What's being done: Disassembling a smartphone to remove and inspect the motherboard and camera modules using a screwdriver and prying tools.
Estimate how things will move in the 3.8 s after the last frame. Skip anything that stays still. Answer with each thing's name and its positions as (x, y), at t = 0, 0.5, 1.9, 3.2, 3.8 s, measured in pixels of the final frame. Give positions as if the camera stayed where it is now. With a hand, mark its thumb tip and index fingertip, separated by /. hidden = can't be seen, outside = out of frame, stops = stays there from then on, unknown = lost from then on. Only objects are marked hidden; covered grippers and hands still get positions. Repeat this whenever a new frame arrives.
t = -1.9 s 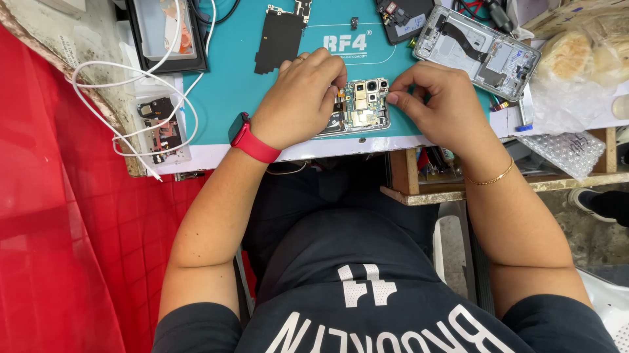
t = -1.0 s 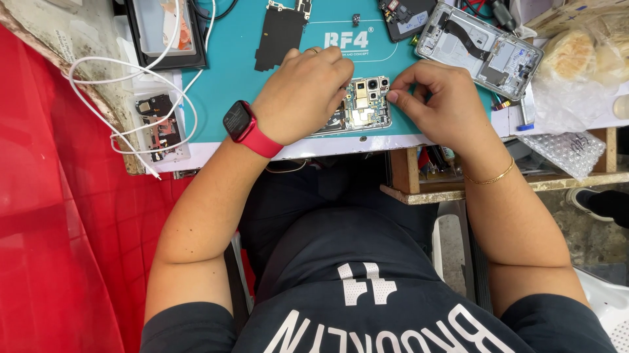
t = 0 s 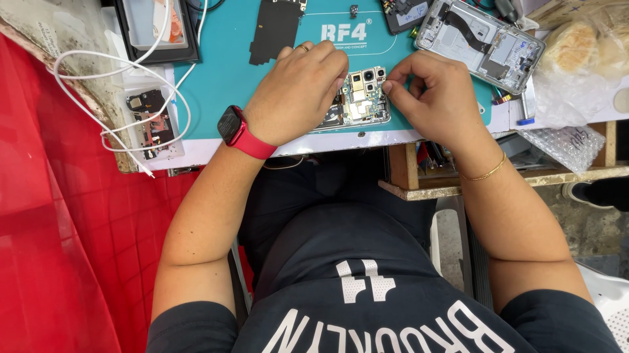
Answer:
left hand: (338, 76)/(334, 82) (337, 74)/(334, 83) (345, 143)/(331, 93) (332, 67)/(333, 69) (338, 67)/(339, 67)
right hand: (389, 86)/(391, 87) (387, 86)/(390, 89) (402, 116)/(391, 123) (386, 86)/(390, 91) (389, 86)/(388, 86)

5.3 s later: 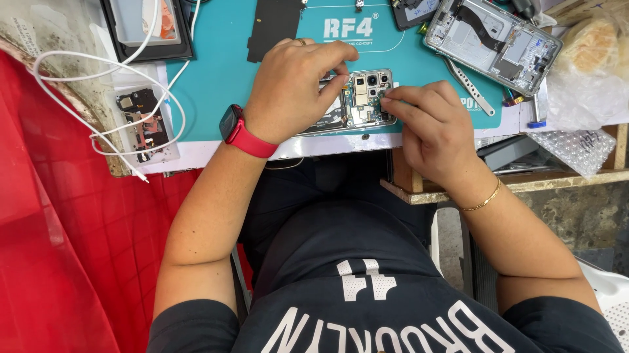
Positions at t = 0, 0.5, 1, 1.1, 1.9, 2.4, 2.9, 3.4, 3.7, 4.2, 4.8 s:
left hand: (341, 72)/(353, 60) (352, 64)/(348, 44) (337, 139)/(339, 121) (344, 140)/(343, 123) (335, 133)/(323, 118) (331, 128)/(314, 111) (332, 128)/(317, 112) (335, 133)/(336, 134) (352, 132)/(361, 121) stops
right hand: (414, 108)/(383, 104) (395, 111)/(359, 102) (431, 124)/(405, 122) (419, 123)/(397, 120) (411, 128)/(396, 132) (413, 126)/(381, 120) (405, 136)/(391, 140) (404, 143)/(394, 142) (399, 139)/(392, 141) (412, 131)/(404, 143) (399, 149)/(394, 141)

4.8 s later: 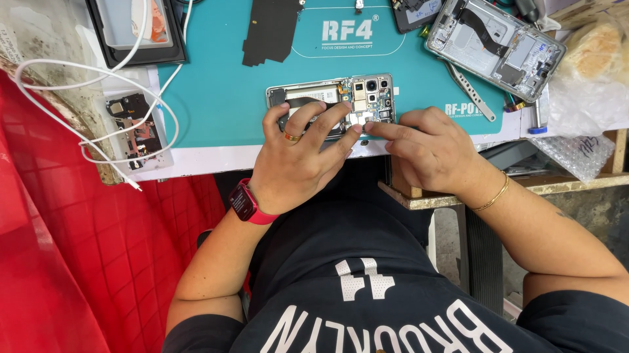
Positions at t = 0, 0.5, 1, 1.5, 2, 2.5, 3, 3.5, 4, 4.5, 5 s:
right hand: (398, 157)/(394, 149) (410, 136)/(398, 142) (409, 127)/(394, 131) (413, 133)/(398, 143) (416, 135)/(397, 143) (412, 132)/(402, 139) (406, 140)/(396, 148) (401, 138)/(388, 145) (382, 145)/(368, 151) stops

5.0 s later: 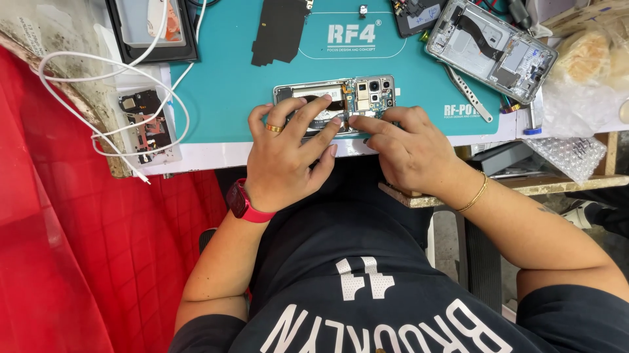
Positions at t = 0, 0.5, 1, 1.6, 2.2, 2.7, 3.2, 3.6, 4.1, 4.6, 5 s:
left hand: (333, 142)/(339, 124) (327, 141)/(326, 130) (329, 140)/(334, 128) (328, 142)/(330, 128) (334, 141)/(342, 119) (334, 141)/(343, 120) (330, 142)/(332, 122) (326, 139)/(322, 126) (335, 135)/(341, 110) stops

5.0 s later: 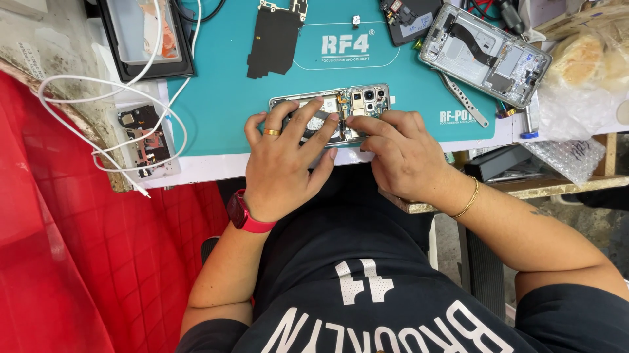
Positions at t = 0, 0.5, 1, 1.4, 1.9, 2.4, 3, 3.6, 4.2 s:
opened smartphone with exposed motherboard: (330, 117) (330, 117) (330, 117) (330, 117) (330, 117) (330, 117) (330, 117) (329, 118) (337, 143)
small front camera module: (356, 22) (356, 22) (356, 22) (356, 22) (356, 22) (356, 22) (363, 23) (401, 83) (394, 120)
left hand: (331, 147)/(336, 118) (328, 148)/(331, 115) (329, 150)/(336, 119) (337, 151)/(350, 128) (345, 141)/(359, 119) (341, 142)/(347, 123) (338, 147)/(333, 122) (330, 154)/(316, 89) (338, 183)/(316, 124)
right hand: (382, 146)/(364, 148) (373, 147)/(358, 147) (379, 142)/(359, 146) (406, 130)/(396, 141) (416, 123)/(411, 137) (438, 101)/(446, 100) (369, 29)/(372, 18) (411, 81)/(406, 85) (405, 120)/(401, 122)

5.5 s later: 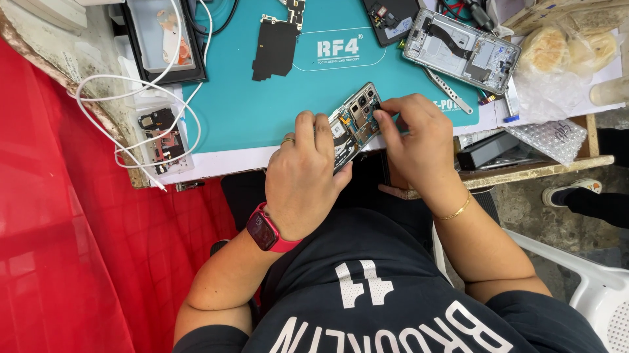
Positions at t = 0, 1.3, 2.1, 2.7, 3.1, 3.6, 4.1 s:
opened smartphone with exposed motherboard: (337, 137) (344, 150) (342, 131) (322, 116) (325, 114) (323, 114) (330, 114)
left hand: (343, 167)/(317, 119) (349, 170)/(319, 137) (337, 159)/(320, 110) (318, 146)/(323, 87) (358, 149)/(365, 118) (331, 145)/(329, 82) (332, 141)/(326, 88)
right hand: (381, 109)/(382, 107) (395, 122)/(397, 111) (397, 112)/(411, 81) (404, 115)/(397, 111) (397, 108)/(389, 108) (394, 106)/(383, 98) (385, 117)/(384, 89)

